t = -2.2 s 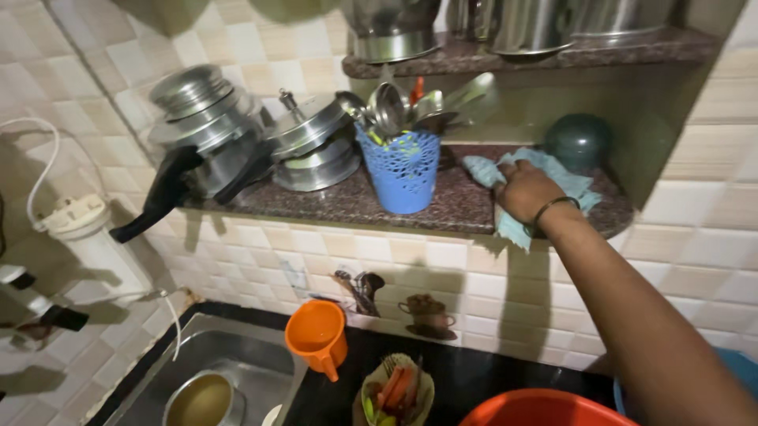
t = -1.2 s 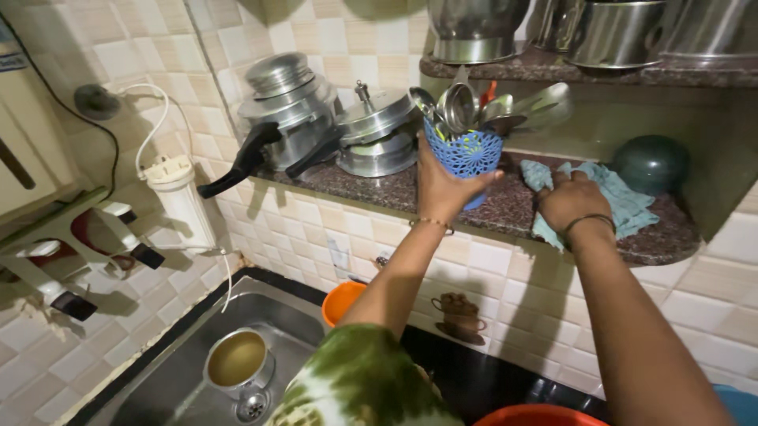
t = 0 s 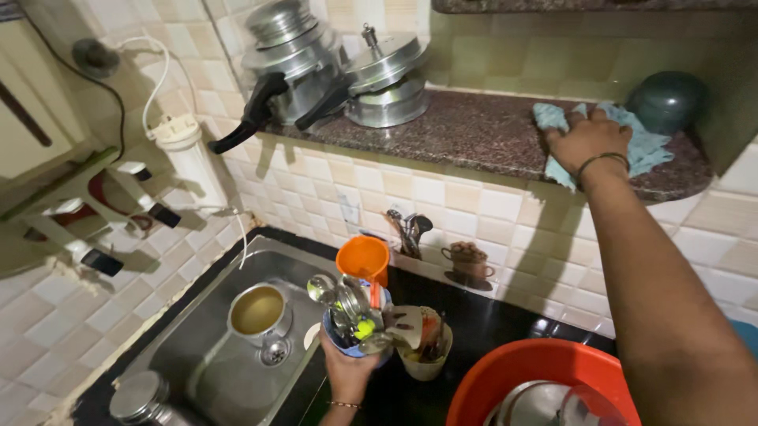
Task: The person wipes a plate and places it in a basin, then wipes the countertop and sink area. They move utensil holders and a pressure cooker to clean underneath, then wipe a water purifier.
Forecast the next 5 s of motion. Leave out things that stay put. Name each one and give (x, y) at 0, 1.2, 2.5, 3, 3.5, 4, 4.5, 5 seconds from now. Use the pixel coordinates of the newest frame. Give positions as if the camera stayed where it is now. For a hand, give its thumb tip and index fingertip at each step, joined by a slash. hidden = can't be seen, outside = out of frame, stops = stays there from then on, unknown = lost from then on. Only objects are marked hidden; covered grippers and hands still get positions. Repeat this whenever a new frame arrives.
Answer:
light blue cloth: (604, 142) (603, 137) (582, 108) (569, 110) (503, 102) (507, 99) (509, 100) (501, 97)
blue utensil holder with spoons: (355, 322) (456, 203) hidden hidden hidden hidden hidden hidden
dark green bowl: (667, 102) (667, 102) (667, 102) (667, 102) (667, 102) (664, 84) (596, 86) (586, 78)
left hand: (386, 339)/(334, 309) (447, 249)/(404, 169) (511, 138)/(501, 99) (535, 112)/(505, 85) (537, 115)/(512, 81) (541, 117)/(513, 80) stops
right hand: (552, 129)/(573, 112) (465, 246)/(464, 207) (564, 130)/(573, 106) (529, 117)/(538, 102) (562, 104)/(578, 84) (627, 113)/(683, 71) (577, 123)/(617, 67) (555, 99)/(611, 67)

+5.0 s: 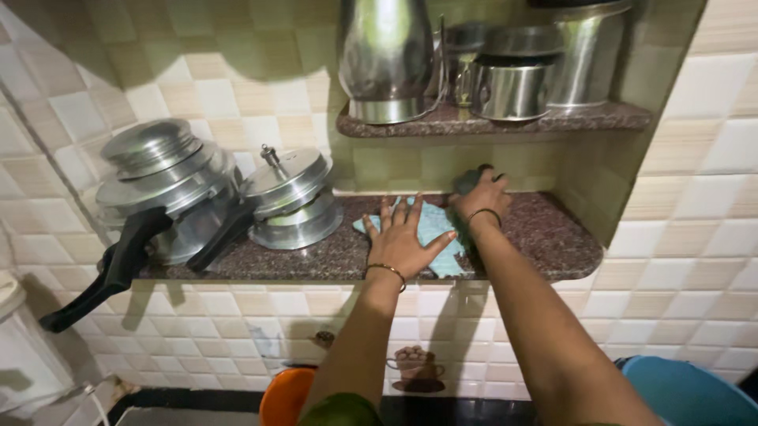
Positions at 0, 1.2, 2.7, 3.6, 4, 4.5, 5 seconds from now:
light blue cloth: (420, 231) hidden (460, 213) (461, 212) (537, 223) (565, 253) (493, 249)
dark green bowl: (473, 183) outside hidden hidden hidden hidden hidden
left hand: (453, 238)/(416, 195) outside (417, 230)/(386, 206) (406, 226)/(388, 218) (406, 221)/(385, 217) (405, 224)/(384, 215) (363, 253)/(361, 232)
right hand: (451, 201)/(487, 171) outside (435, 227)/(436, 205) (445, 229)/(451, 210) (503, 233)/(509, 212) (548, 259)/(555, 241) (473, 245)/(479, 235)

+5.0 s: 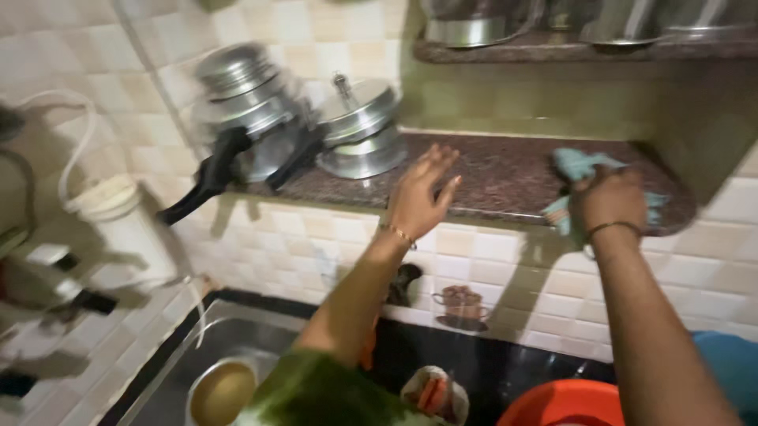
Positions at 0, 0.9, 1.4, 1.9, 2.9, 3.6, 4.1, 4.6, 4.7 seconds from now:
light blue cloth: (589, 189) (427, 155) (459, 170) (657, 195) (472, 204) (410, 181) (498, 187) (445, 204) (458, 194)
small pressure cooker: (358, 130) (371, 128) (416, 136) (603, 155) (601, 164) stops
left hand: (443, 180)/(442, 160) (355, 113)/(342, 130) (402, 123)/(399, 131) (596, 158)/(554, 140) (396, 171)/(370, 140) (380, 146)/(362, 132) (382, 147)/(363, 135) (378, 151)/(360, 142) (383, 152)/(362, 142)
right hand: (561, 189)/(569, 180) (429, 133)/(440, 123) (457, 138)/(476, 124) (661, 164)/(688, 148) (434, 192)/(447, 170) (376, 178)/(376, 161) (456, 171)/(468, 160) (436, 187)/(440, 169) (437, 173)/(448, 162)

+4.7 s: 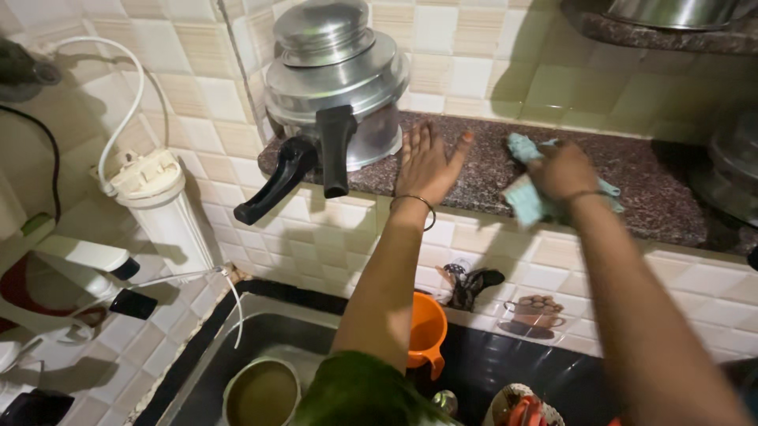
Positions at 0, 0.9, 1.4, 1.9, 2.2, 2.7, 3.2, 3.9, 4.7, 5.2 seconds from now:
light blue cloth: (547, 187) (519, 177) (473, 136) (418, 133) (404, 134) (455, 137) (589, 173) (642, 166) (402, 173) (429, 152)
large pressure cooker with stacked lids: (338, 85) (338, 85) (338, 85) (350, 78) (346, 75) (399, 84) (534, 102) (514, 111) (524, 117) (524, 117)
left hand: (470, 136)/(429, 120) (462, 139)/(427, 120) (313, 215)/(300, 170) (293, 63)/(276, 83) (326, 80)/(271, 68) (390, 112)/(321, 82) (563, 148)/(462, 99) (460, 79)/(411, 82) (329, 144)/(310, 120) (324, 127)/(307, 108)
right hand: (525, 162)/(533, 148) (480, 163)/(488, 152) (488, 118)/(475, 120) (431, 105)/(419, 92) (416, 108)/(411, 88) (467, 114)/(463, 95) (607, 135)/(602, 141) (655, 162)/(674, 137) (359, 156)/(367, 132) (388, 126)/(415, 122)

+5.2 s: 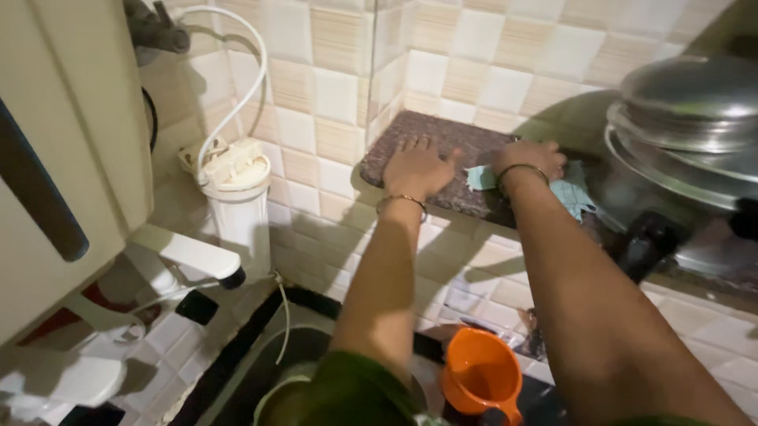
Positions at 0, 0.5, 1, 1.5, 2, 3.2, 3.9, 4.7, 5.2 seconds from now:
light blue cloth: (539, 187) (469, 138) (478, 197) outside (740, 270) outside outside outside (706, 258)
small pressure cooker: outside outside outside outside outside outside outside outside (668, 164)
large pressure cooker with stacked lids: (693, 160) (693, 160) (693, 160) (693, 160) (625, 147) (507, 133) stops
left hand: (453, 150)/(429, 128) (456, 123)/(401, 92) (427, 122)/(412, 96) (587, 121)/(552, 117) (632, 89)/(550, 92) (659, 66)/(627, 2) outside outside/(750, 169) (673, 175)/(580, 127)
right hand: (498, 155)/(524, 154) (403, 123)/(393, 104) (421, 183)/(421, 170) outside (757, 193)/(730, 179) (703, 243)/(757, 192) outside outside (677, 199)/(698, 158)

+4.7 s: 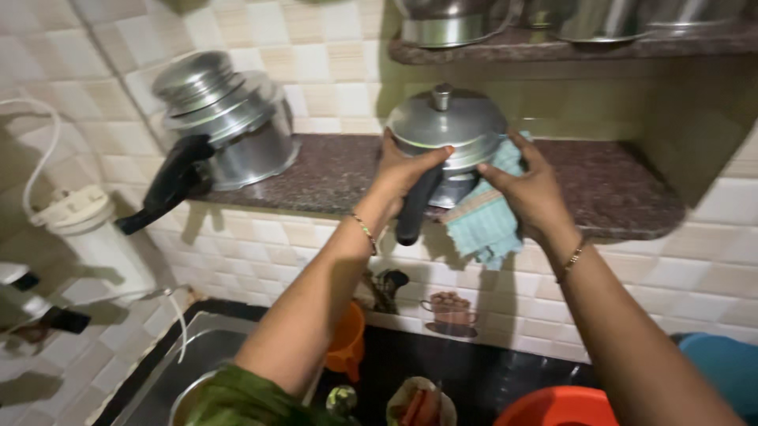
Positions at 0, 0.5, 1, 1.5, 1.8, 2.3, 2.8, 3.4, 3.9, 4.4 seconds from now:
light blue cloth: (488, 213) (367, 191) (426, 423) outside outside outside outside outside outside hidden
blue utensil holder with spoons: (341, 405) (341, 405) (341, 405) outside outside outside outside stops
dark green bowl: hidden hidden outside outside outside outside outside outside outside (607, 274)
small pressure cooker: (448, 142) (338, 127) hidden hidden hidden hidden hidden hidden (329, 150) (329, 150)
left hand: (450, 149)/(407, 119) (326, 135)/(293, 113) (301, 280)/(257, 233) outside/(302, 425) outside outside outside outside outside (561, 248)/(593, 256)
right hand: (481, 170)/(510, 133) (360, 152)/(386, 118) (421, 378)/(444, 322) outside outside outside outside outside outside (598, 337)/(633, 284)

